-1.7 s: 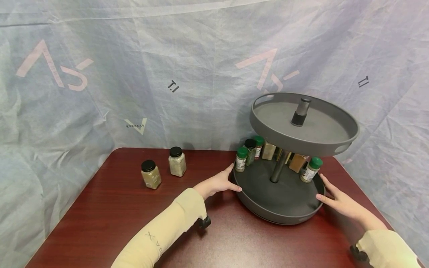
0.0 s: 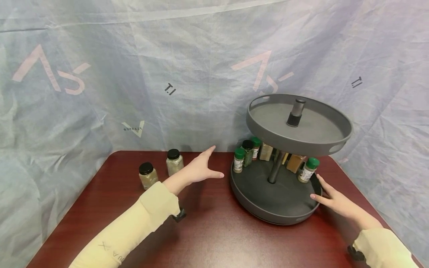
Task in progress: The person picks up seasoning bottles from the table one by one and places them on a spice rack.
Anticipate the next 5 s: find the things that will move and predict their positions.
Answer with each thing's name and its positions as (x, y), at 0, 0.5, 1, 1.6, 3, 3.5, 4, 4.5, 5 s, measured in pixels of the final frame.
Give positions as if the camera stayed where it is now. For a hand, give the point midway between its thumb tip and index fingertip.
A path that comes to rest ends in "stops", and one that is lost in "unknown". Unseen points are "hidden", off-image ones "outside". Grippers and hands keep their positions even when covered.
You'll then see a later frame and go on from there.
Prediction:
black-lidded jar of olive-green seasoning: (148, 176) (148, 176) (148, 176) (148, 176) (150, 178) (150, 178) (155, 176) (164, 171) (175, 163)
left hand: (220, 159) (203, 152) (181, 160) (155, 165) (149, 173) (150, 173) (156, 171) (165, 166) (176, 157)

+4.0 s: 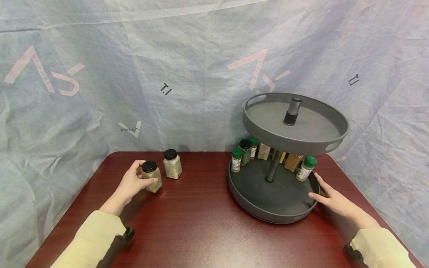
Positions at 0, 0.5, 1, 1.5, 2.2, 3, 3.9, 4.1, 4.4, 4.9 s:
black-lidded jar of olive-green seasoning: (152, 177) (160, 172) (172, 164) (182, 153) (201, 144) (222, 146) (237, 158) (239, 160) (239, 163) (238, 167)
left hand: (153, 172) (162, 167) (173, 158) (185, 146) (204, 138) (225, 139) (241, 151) (242, 153) (243, 157) (242, 161)

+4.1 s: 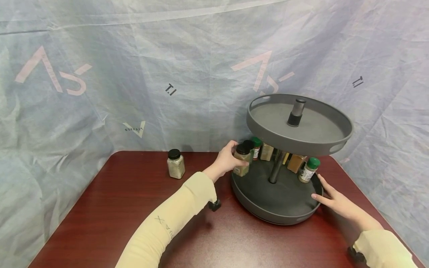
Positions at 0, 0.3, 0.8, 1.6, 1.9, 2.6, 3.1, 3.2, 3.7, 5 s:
black-lidded jar of olive-green seasoning: (242, 161) (242, 164) (241, 167) stops
left hand: (245, 154) (246, 157) (245, 162) (244, 165) (244, 166) (243, 166) (238, 164) (236, 162) (223, 157) (179, 153)

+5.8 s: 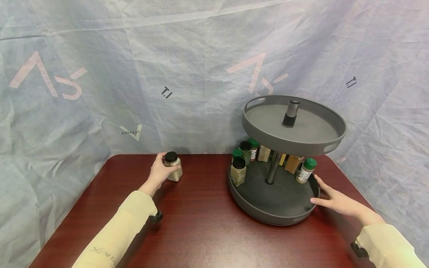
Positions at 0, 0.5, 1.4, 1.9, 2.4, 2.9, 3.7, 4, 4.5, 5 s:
black-lidded jar of off-white seasoning: (173, 167) (173, 167) (175, 168) (178, 167) (184, 166) (190, 162) (210, 157) (222, 160) (236, 165) hidden
left hand: (174, 160) (174, 161) (175, 162) (179, 161) (186, 160) (194, 155) (214, 152) (226, 154) (240, 157) unknown

